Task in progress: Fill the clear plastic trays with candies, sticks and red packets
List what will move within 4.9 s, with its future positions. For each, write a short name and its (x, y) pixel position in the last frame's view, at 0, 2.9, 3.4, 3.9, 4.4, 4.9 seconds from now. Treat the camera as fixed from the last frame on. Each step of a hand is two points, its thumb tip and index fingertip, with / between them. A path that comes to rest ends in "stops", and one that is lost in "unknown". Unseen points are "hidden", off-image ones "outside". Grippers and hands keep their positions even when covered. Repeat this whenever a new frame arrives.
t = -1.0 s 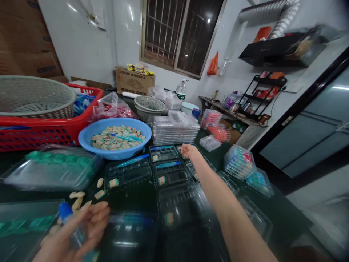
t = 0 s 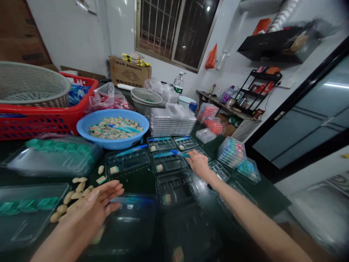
blue and teal pen: (182, 154) (193, 152) stops
clear plastic tray: (243, 195) (236, 198) (237, 199) (246, 205) stops
blue and teal pen: hidden hidden hidden (149, 181) (183, 206) (239, 192)
blue and teal pen: hidden hidden hidden (121, 175) (176, 200) (166, 183)
blue and teal pen: hidden hidden hidden (107, 159) (146, 185) (138, 176)
right hand: (188, 158)/(187, 157) (255, 204)/(252, 200) (248, 190)/(243, 187) (182, 181)/(175, 173) (181, 215)/(178, 212) (250, 193)/(245, 191)

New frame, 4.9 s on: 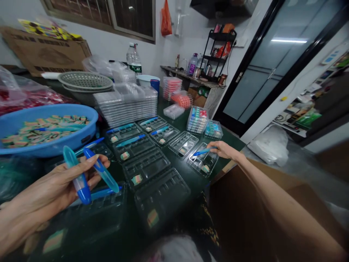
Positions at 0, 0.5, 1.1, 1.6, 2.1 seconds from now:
blue and teal pen: (202, 152) (196, 155) (193, 152) stops
blue and teal pen: (101, 170) (127, 170) (168, 152) (176, 140) (172, 140)
blue and teal pen: (77, 175) (106, 174) (125, 173) (112, 173) (129, 161)
left hand: (98, 163)/(103, 159) (125, 162)/(127, 158) (137, 158)/(141, 158) (122, 164)/(125, 160) (137, 156)/(143, 156)
right hand: (211, 149)/(208, 150) (197, 146)/(193, 145) (174, 156)/(175, 155) (186, 135)/(182, 136) (144, 165)/(149, 167)

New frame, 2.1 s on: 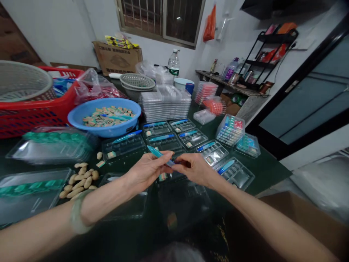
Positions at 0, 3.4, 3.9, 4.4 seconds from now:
blue and teal pen: (161, 156) (78, 112) (114, 121) (114, 121)
right hand: (174, 164)/(178, 167) (42, 107)/(57, 116) (128, 130)/(126, 130) (139, 137)/(136, 134)

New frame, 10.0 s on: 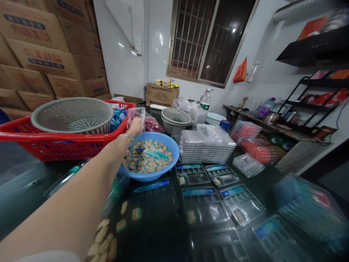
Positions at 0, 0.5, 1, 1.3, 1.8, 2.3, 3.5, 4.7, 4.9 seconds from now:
bunch of red patterned packets: hidden hidden (127, 234) hidden outside outside hidden hidden hidden
red patterned packet: hidden hidden hidden hidden outside (161, 206) stops
red patterned packet: hidden hidden hidden hidden hidden hidden hidden (211, 229) (230, 221)

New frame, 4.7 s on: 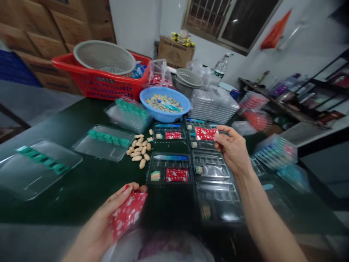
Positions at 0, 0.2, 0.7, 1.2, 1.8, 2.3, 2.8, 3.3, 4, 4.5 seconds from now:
bunch of red patterned packets: (128, 213) (145, 206) (152, 198) (158, 190) (179, 192) (171, 200) (179, 196) (187, 195) (185, 197) (192, 200)
red patterned packet: (207, 134) (218, 142) (206, 127) (199, 127) (203, 128) stops
red patterned packet: hidden hidden hidden hidden (190, 189) (214, 144) (207, 145) (210, 146) stops
red patterned packet: hidden hidden hidden hidden hidden hidden hidden (198, 196) (215, 168) (221, 171)
left hand: (132, 194)/(135, 186) (149, 191)/(151, 182) unknown
right hand: (216, 136)/(217, 128) (227, 143)/(227, 139) (212, 127)/(212, 126) (205, 125)/(205, 121) (194, 186)/(197, 196) (220, 144)/(221, 148) (210, 144)/(213, 144) (204, 191)/(206, 197) (222, 164)/(222, 163) (201, 203)/(201, 208)

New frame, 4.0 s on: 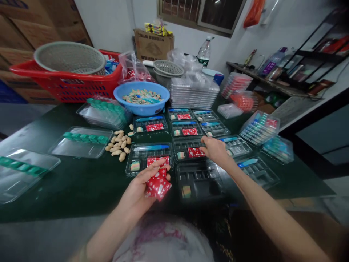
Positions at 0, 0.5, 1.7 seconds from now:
bunch of red patterned packets: (158, 180) (163, 181) (184, 181)
red patterned packet: hidden (167, 185) (212, 186)
left hand: (161, 169)/(164, 160) (167, 165)/(167, 160) (187, 169)/(187, 159)
right hand: (203, 147)/(203, 146) (170, 183)/(174, 188) (185, 196)/(187, 204)

